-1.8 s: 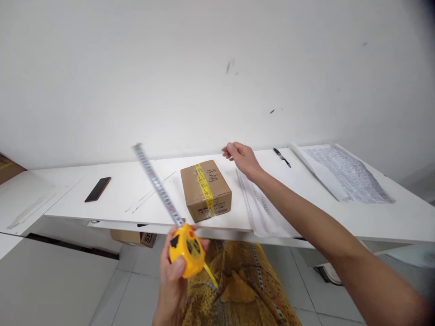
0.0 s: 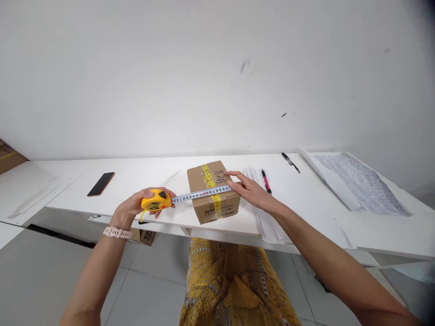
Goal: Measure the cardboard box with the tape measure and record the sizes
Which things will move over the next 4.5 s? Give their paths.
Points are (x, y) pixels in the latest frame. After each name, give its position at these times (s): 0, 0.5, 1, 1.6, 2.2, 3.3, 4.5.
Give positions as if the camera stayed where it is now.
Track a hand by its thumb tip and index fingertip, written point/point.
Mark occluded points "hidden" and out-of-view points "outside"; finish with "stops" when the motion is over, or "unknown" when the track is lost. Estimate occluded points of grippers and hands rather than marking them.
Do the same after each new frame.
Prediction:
yellow tape measure: (156, 200) (177, 197) (178, 205) (170, 240) (188, 228) (230, 236) (240, 276)
cardboard box with yellow tape: (213, 191) (213, 191) (213, 191) (213, 191) (227, 196) (226, 186) (204, 178)
left hand: (154, 198)/(174, 196) (177, 193)/(195, 187) (178, 212)/(197, 194) (171, 240)/(176, 221) (193, 228)/(191, 204) (238, 238)/(234, 217) (239, 265)/(237, 250)
right hand: (228, 182)/(223, 175) (229, 182)/(224, 176) (233, 180)/(234, 188) (254, 189)/(247, 181) (242, 173)/(239, 171) (244, 162)/(228, 160) (282, 187)/(263, 192)

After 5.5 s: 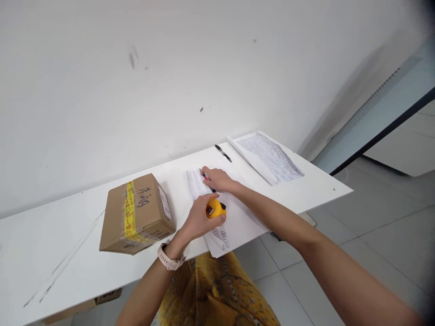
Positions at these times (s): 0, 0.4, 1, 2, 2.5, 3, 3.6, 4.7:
red pen: (207, 180) (211, 168) (218, 167) stops
left hand: (222, 216)/(219, 198) (224, 231)/(226, 203) (224, 225)/(222, 200) stops
right hand: (204, 181)/(202, 176) (209, 170)/(212, 164) (208, 171)/(212, 175) (211, 175)/(217, 177) stops

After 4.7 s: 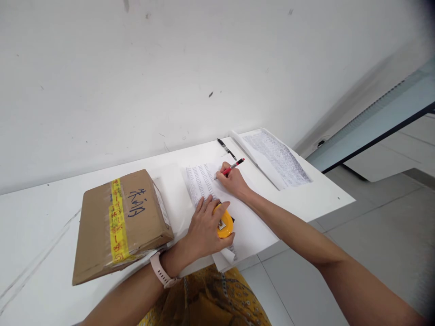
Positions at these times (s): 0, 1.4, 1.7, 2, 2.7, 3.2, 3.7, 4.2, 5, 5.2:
yellow tape measure: (225, 225) (224, 228) (203, 302) outside outside outside outside (138, 324) outside outside
red pen: (229, 169) (207, 191) stops
left hand: (230, 234)/(229, 205) (232, 235)/(229, 207) (226, 313)/(193, 246) outside/(131, 286) unknown
right hand: (217, 174)/(224, 176) (225, 175)/(212, 169) (217, 183)/(206, 183) (175, 314)/(164, 314) (98, 189)/(126, 191) (102, 199)/(117, 196) (102, 195)/(121, 195) (103, 194)/(122, 194) (135, 253)/(165, 247) (144, 245)/(166, 249)

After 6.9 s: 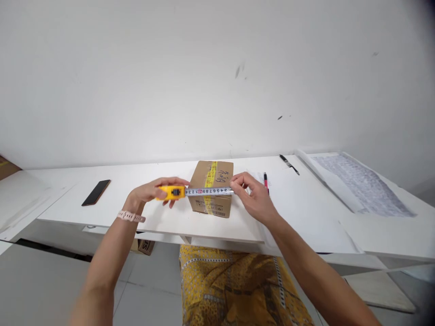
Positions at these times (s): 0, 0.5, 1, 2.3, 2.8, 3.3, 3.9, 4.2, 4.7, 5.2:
yellow tape measure: (171, 193) (166, 236) (181, 207) (214, 199) (211, 202) (211, 203) (207, 248) (226, 271) (235, 255) (223, 220)
cardboard box with yellow tape: (211, 188) (211, 188) (214, 181) (209, 168) (209, 169) (209, 170) (205, 172) (205, 168) stops
left hand: (169, 201)/(190, 187) (165, 244)/(181, 216) (184, 203)/(188, 195) (223, 197)/(215, 186) (218, 200)/(215, 188) (218, 199)/(215, 189) (214, 252)/(212, 226) (237, 287)/(227, 251) (245, 269)/(234, 230) (235, 228)/(229, 203)
right hand: (232, 183)/(236, 192) (232, 191)/(225, 176) (222, 180)/(219, 170) (219, 148)/(206, 149) (219, 148)/(206, 149) (219, 148)/(205, 151) (215, 175)/(204, 175) (247, 192)/(235, 190) (258, 230)/(251, 232) (278, 171)/(277, 177)

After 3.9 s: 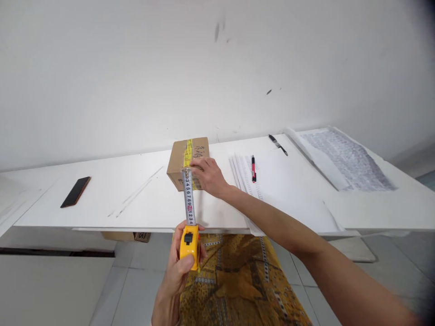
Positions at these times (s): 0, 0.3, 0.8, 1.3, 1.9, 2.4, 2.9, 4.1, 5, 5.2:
yellow tape measure: (190, 246) (209, 268) (219, 249) (208, 212) (205, 202) (202, 195) stops
red pen: (254, 168) (254, 168) (254, 168) (254, 168) (267, 138) (280, 160) (278, 152) (277, 156) stops
left hand: (192, 256)/(193, 224) (218, 287)/(211, 247) (228, 264)/(217, 224) (219, 221)/(212, 196) (242, 189)/(247, 176) (256, 191)/(263, 181) (265, 187)/(262, 179) (275, 193)/(267, 175) stops
right hand: (196, 168)/(184, 168) (226, 188)/(215, 185) (239, 226)/(232, 228) (263, 157)/(262, 163) (267, 144)/(266, 140) (264, 152)/(263, 156) (262, 155)/(267, 159) (262, 158)/(269, 162) stops

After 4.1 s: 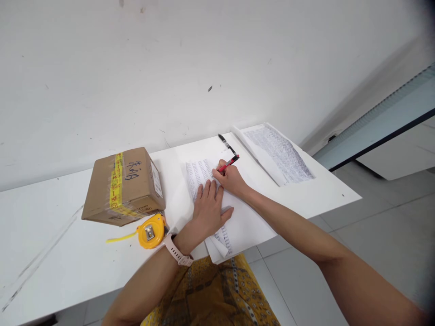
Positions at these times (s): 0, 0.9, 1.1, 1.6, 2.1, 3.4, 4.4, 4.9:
yellow tape measure: (152, 232) (152, 232) (152, 232) (152, 232) (152, 232) (152, 232) (155, 260) (147, 267)
red pen: (227, 165) (227, 165) (227, 165) (227, 164) (228, 163) hidden (202, 204) (202, 204)
left hand: (231, 208)/(221, 188) (232, 208)/(221, 187) (232, 208)/(221, 188) (231, 207)/(221, 188) (231, 208)/(221, 187) (229, 214)/(222, 197) (155, 307)/(118, 272) outside/(117, 285)

